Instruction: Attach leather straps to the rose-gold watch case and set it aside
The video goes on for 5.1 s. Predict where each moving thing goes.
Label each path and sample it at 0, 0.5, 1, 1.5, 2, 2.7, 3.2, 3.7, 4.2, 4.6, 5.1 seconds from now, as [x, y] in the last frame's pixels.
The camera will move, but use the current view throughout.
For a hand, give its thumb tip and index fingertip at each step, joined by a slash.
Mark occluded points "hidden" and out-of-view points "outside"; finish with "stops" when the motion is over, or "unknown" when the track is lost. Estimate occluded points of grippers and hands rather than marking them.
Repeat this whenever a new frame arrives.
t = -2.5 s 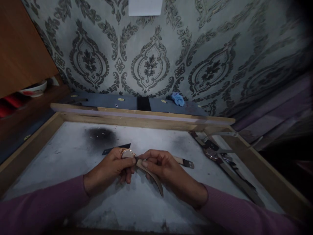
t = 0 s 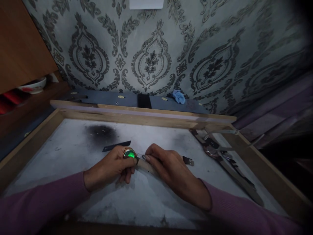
long beige leather strap: [149, 168] [147, 168] [146, 170] [146, 169] [146, 171] [151, 173] [150, 172] [150, 174] [151, 176] [151, 174] [151, 170]
right hand: [146, 156]/[146, 161] [144, 158]/[136, 160] [143, 162]/[135, 171] [143, 160]/[135, 165] [142, 163]/[131, 167] [141, 158]/[133, 157] [142, 157]/[134, 161] [141, 160]/[131, 162] [141, 162]/[130, 163] [142, 160]/[131, 162] [146, 155]/[137, 158]

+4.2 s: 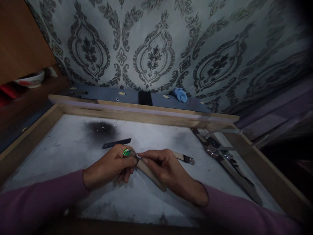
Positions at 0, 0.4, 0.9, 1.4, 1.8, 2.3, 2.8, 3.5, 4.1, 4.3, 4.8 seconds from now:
long beige leather strap: [151, 174] [152, 172] [151, 168] [153, 171] [154, 172] [156, 173] [156, 172] [158, 173] [159, 171] [159, 172] [157, 168]
small metal-tipped screwdriver: [140, 157] [141, 156] [143, 153] [148, 154] [150, 155] [151, 155] [151, 155] [152, 155] [151, 154] [151, 156] [153, 157]
left hand: [140, 161]/[133, 169] [141, 159]/[133, 167] [141, 156]/[134, 165] [144, 160]/[135, 166] [145, 159]/[135, 166] [146, 158]/[136, 166] [146, 159]/[138, 162] [144, 158]/[136, 167] [143, 162]/[134, 170] [142, 163]/[132, 170] [142, 159]/[136, 160]
right hand: [142, 160]/[131, 161] [142, 158]/[131, 160] [146, 152]/[138, 155] [139, 158]/[138, 155] [139, 159]/[140, 156] [140, 161]/[141, 156] [140, 158]/[140, 156] [141, 159]/[141, 157] [141, 159]/[141, 157] [141, 160]/[140, 158] [139, 162]/[142, 166]

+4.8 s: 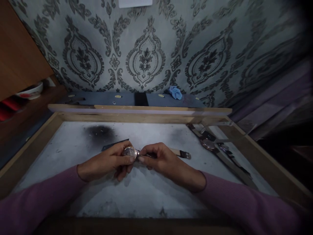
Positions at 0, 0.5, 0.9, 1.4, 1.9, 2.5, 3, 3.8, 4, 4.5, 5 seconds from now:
rose-gold watch case: [130, 153] [128, 150] [127, 139] [140, 149] [141, 148] [141, 148] [141, 148] [139, 152] stops
long beige leather strap: [152, 164] [145, 163] [139, 162] [133, 178] [128, 178] [113, 170] [114, 161] [116, 149] stops
small metal-tipped screwdriver: [148, 155] [149, 153] [149, 152] [157, 159] [156, 160] [154, 162] [154, 163] [165, 141] [178, 140] hidden hidden
left hand: [138, 158]/[133, 159] [137, 156]/[130, 157] [137, 139]/[132, 145] [153, 155]/[148, 158] [152, 162]/[146, 157] [150, 163]/[149, 149] [148, 162]/[140, 155] [126, 151]/[115, 153] [110, 134]/[100, 141] [100, 128]/[100, 130] [97, 129]/[100, 130]
right hand: [135, 160]/[138, 164] [137, 157]/[141, 163] [138, 154]/[142, 160] [145, 144]/[146, 145] [143, 146]/[147, 149] [141, 152]/[146, 152] [142, 148]/[145, 151] [157, 141]/[155, 143] [173, 141]/[168, 141] [190, 146]/[183, 135] [183, 143]/[184, 135]

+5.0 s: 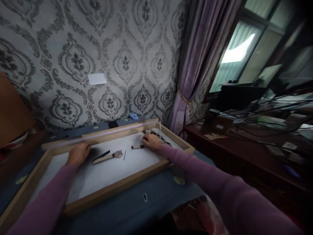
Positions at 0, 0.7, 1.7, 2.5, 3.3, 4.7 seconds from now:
short beige leather strap with buckle: [137, 147] [138, 148] [136, 147] [129, 147] [128, 145] [127, 150]
small metal-tipped screwdriver: hidden hidden [140, 142] [132, 143] [132, 142] [130, 146]
left hand: [90, 147]/[90, 149] [113, 148]/[112, 152] [130, 147]/[131, 148] [125, 146]/[126, 148] [120, 152]/[118, 154] [122, 156]/[123, 156]
right hand: [141, 141]/[141, 137] [140, 148]/[141, 146] [139, 148]/[140, 146] [131, 146]/[131, 148] [128, 144]/[130, 147] [126, 148]/[129, 152]

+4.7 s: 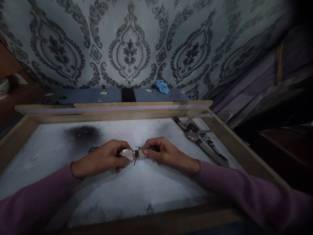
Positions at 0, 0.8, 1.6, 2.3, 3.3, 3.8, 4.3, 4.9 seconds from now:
rose-gold watch case: [127, 155] [120, 140] [128, 159] stops
long beige leather strap: hidden [108, 169] [94, 184] hidden hidden hidden hidden hidden
short beige leather strap with buckle: [142, 153] [147, 141] [144, 151] [144, 157] stops
small metal-tipped screwdriver: [149, 148] hidden hidden [153, 153] stops
left hand: [130, 164]/[132, 161] [132, 143]/[127, 137] [140, 165]/[133, 166] [134, 171]/[132, 171] [134, 172]/[133, 174] [134, 171]/[131, 173] stops
right hand: [140, 151]/[144, 157] [146, 140]/[150, 146] [142, 154]/[146, 159] [142, 157]/[145, 164] [142, 161]/[144, 166] stops

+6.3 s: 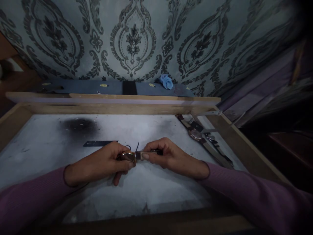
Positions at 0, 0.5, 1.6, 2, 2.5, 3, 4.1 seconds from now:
left hand: [134, 168]/[128, 172] [134, 166]/[128, 171] [134, 167]/[130, 172] [134, 167]/[129, 172] [135, 167]/[126, 171] [137, 165]/[134, 168] [140, 164]/[135, 168]

